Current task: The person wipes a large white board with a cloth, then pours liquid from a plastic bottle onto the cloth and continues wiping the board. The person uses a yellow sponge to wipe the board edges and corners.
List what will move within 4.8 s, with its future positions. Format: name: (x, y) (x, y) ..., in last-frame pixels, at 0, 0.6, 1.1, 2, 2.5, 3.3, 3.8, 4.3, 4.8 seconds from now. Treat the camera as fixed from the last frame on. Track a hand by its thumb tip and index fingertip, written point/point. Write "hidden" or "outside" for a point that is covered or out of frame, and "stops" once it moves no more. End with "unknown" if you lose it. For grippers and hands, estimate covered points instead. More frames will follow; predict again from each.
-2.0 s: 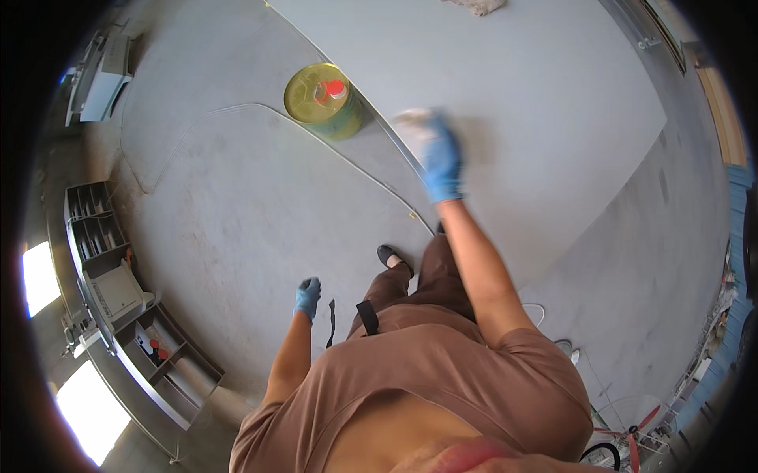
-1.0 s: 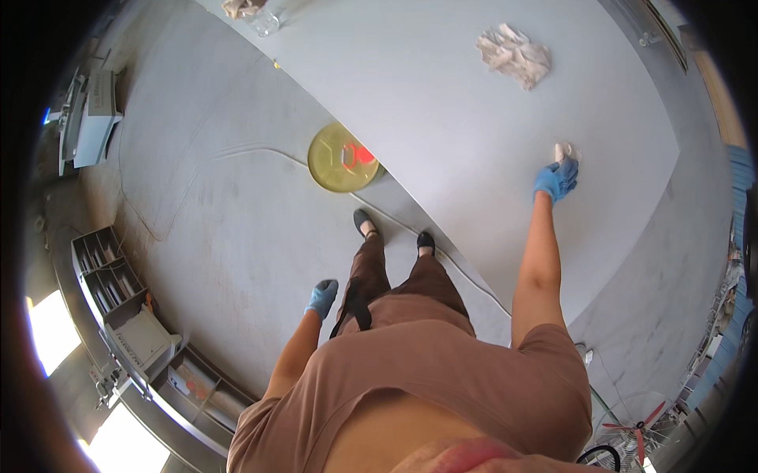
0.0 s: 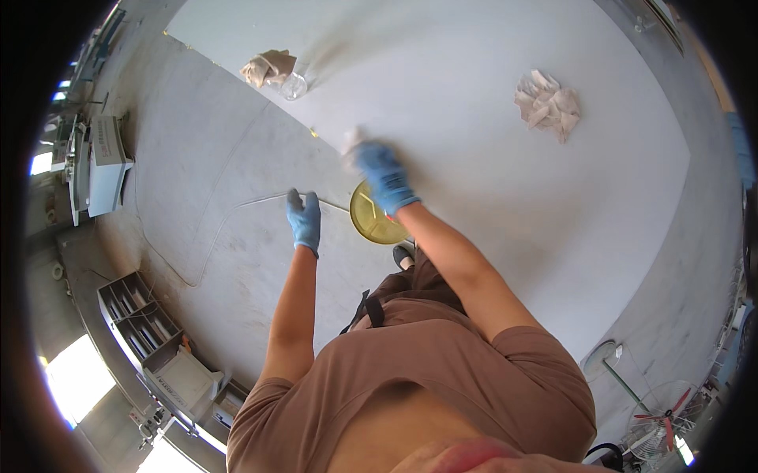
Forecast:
off-white wiping cloth: (356, 148) (429, 69) (320, 31) (384, 117) (439, 183) (447, 185) (464, 169) (575, 222) (537, 188)
clear plastic bottle: (289, 83) (289, 83) (299, 91) (325, 169) (381, 224) (389, 204) (372, 161) (399, 128) (528, 124)
crumpled beige rag: (268, 67) (268, 67) (287, 71) hidden hidden hidden hidden hidden hidden
left hand: (309, 192)/(294, 189) (305, 102)/(257, 99) (295, 72)/(316, 69) (342, 173)/(352, 142) (403, 224)/(415, 220) (402, 210)/(421, 206) (380, 168)/(395, 142) (403, 131)/(411, 96) (531, 130)/(525, 95)
right hand: (371, 167)/(357, 157) (419, 83)/(419, 74) (320, 60)/(324, 35) (407, 113)/(395, 110) (458, 195)/(450, 188) (464, 200)/(454, 188) (428, 181)/(453, 169) (551, 209)/(575, 212) (514, 197)/(529, 184)

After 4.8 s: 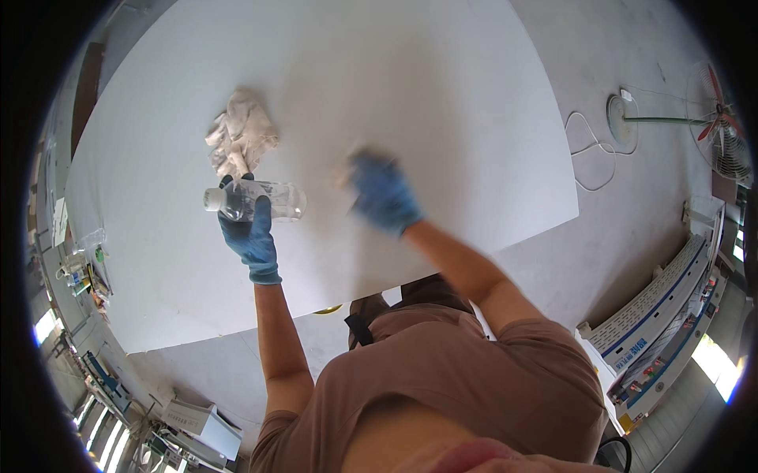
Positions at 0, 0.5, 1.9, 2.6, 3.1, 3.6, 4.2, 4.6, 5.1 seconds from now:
off-white wiping cloth: (361, 167) (385, 166) (369, 101) (539, 121) (392, 191) (362, 189) (558, 194) (376, 242) (540, 145)
clear plastic bottle: (257, 201) (265, 121) (277, 79) stops
left hand: (263, 201)/(230, 184) (277, 117)/(246, 108) (258, 255)/(227, 269) (280, 269)/(255, 275) (273, 281)/(247, 283) (280, 304)/(256, 305) (308, 295)/(281, 290) (375, 250)/(344, 234) (466, 191)/(430, 186)
right hand: (357, 202)/(350, 179) (378, 202)/(377, 182) (362, 126)/(360, 106) (522, 121)/(538, 110) (395, 212)/(390, 195) (356, 220)/(352, 204) (535, 190)/(551, 178) (383, 264)/(375, 249) (539, 166)/(542, 149)

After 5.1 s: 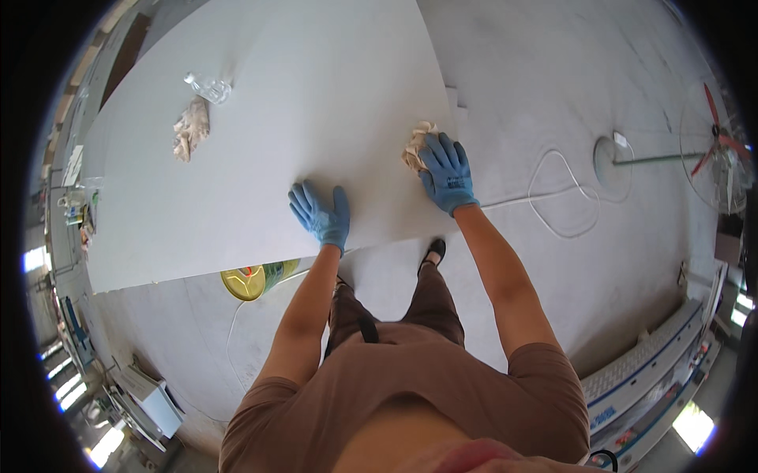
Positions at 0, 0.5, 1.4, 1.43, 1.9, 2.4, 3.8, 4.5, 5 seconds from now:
off-white wiping cloth: (422, 145) (394, 187) (365, 34) (364, 21) (357, 90) (350, 27) outside outside (259, 198)
left hand: (337, 189)/(302, 180) (337, 190)/(303, 182) (363, 169)/(328, 175) (363, 170)/(328, 175) (362, 172)/(329, 174) (356, 96)/(330, 116) (348, 96)/(333, 122) (349, 79)/(332, 100) (392, 189)/(385, 221)
right hand: (423, 170)/(422, 149) (405, 213)/(396, 199) (374, 45)/(363, 36) (373, 35)/(362, 26) (377, 95)/(364, 95) (368, 37)/(355, 33) outside (295, 3)/outside (278, 197)/(263, 202)

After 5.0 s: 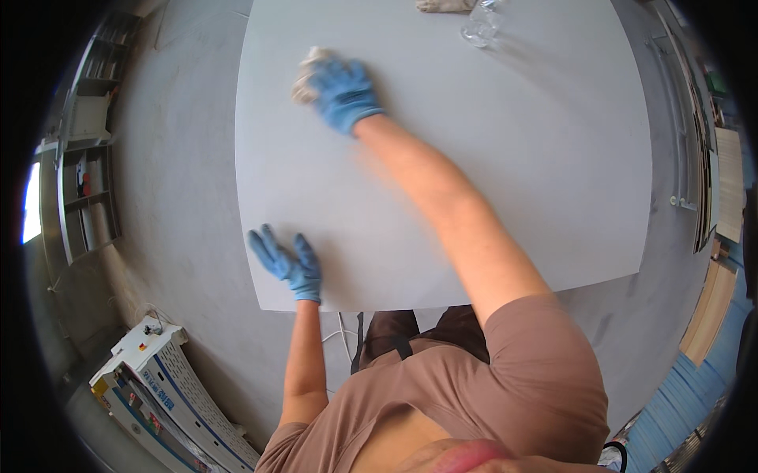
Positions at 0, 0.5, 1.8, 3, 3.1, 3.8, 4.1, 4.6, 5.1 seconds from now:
off-white wiping cloth: (314, 74) (291, 100) (625, 147) (626, 117) (626, 110) (632, 108) (638, 141) (631, 112) (608, 138)
left hand: (298, 235)/(264, 225) (272, 235)/(241, 235) (520, 140)/(504, 110) (516, 143)/(498, 111) (515, 143)/(497, 111) (514, 142)/(498, 112) (513, 141)/(497, 110) (515, 142)/(500, 110) (524, 145)/(506, 112)
right hand: (311, 98)/(309, 79) (289, 114)/(282, 103) (617, 150)/(625, 142) (617, 130)/(620, 118) (618, 124)/(621, 112) (622, 119)/(626, 108) (631, 154)/(637, 143) (626, 122)/(631, 112) (605, 151)/(612, 135)

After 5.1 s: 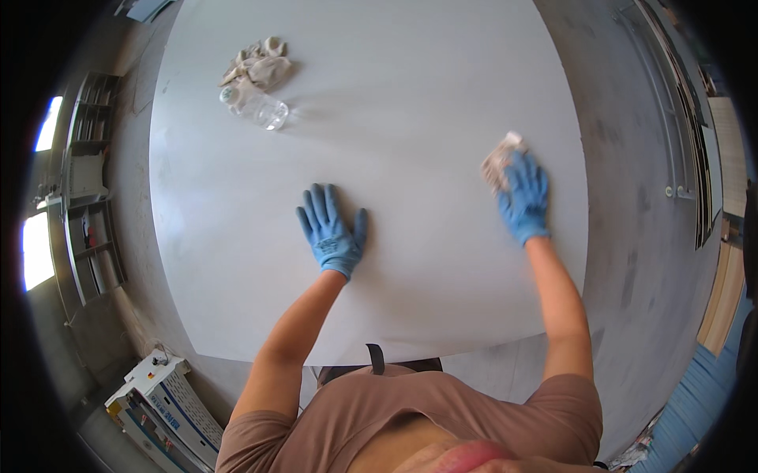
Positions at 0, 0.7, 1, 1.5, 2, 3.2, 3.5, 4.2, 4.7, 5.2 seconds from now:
off-white wiping cloth: (503, 162) (344, 155) (373, 224) (513, 87) (474, 121) (354, 341) (552, 303) (527, 303) (494, 322) (310, 302)
left hand: (360, 212)/(327, 185) (366, 215)/(319, 191) (359, 217)/(315, 192) (356, 216)/(315, 190) (351, 210)/(312, 187) (314, 367)/(284, 361) (317, 364)/(287, 356) (315, 358)/(289, 356) (317, 354)/(292, 350) (306, 380)/(292, 382)
right hand: (502, 180)/(507, 156) (361, 187)/(346, 166) (380, 250)/(369, 228) (499, 94)/(511, 81) (457, 135)/(468, 122) (366, 349)/(357, 342) (528, 308)/(542, 296) (504, 313)/(518, 298) (477, 334)/(488, 320) (315, 327)/(306, 311)

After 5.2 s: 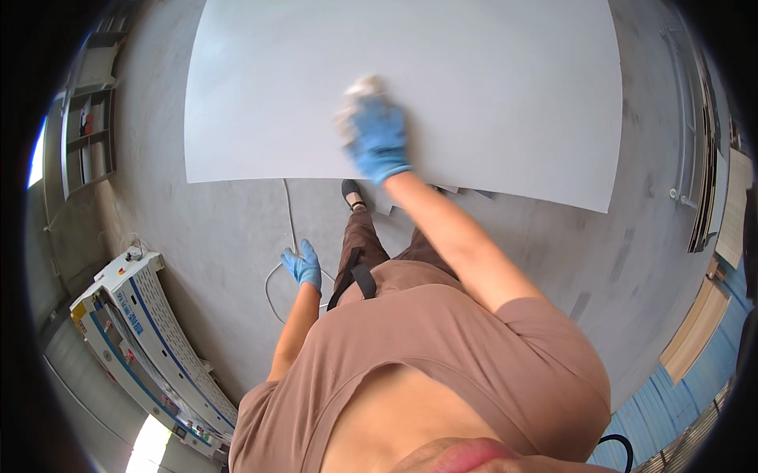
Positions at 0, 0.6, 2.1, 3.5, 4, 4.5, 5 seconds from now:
off-white wiping cloth: (361, 104) (433, 92) (259, 89) outside hidden outside outside
left hand: (305, 240)/(284, 247) (223, 220)/(220, 224) (158, 157)/(163, 163) outside unknown
right hand: (354, 139)/(354, 112) (403, 107)/(429, 86) (248, 93)/(264, 79) outside unknown

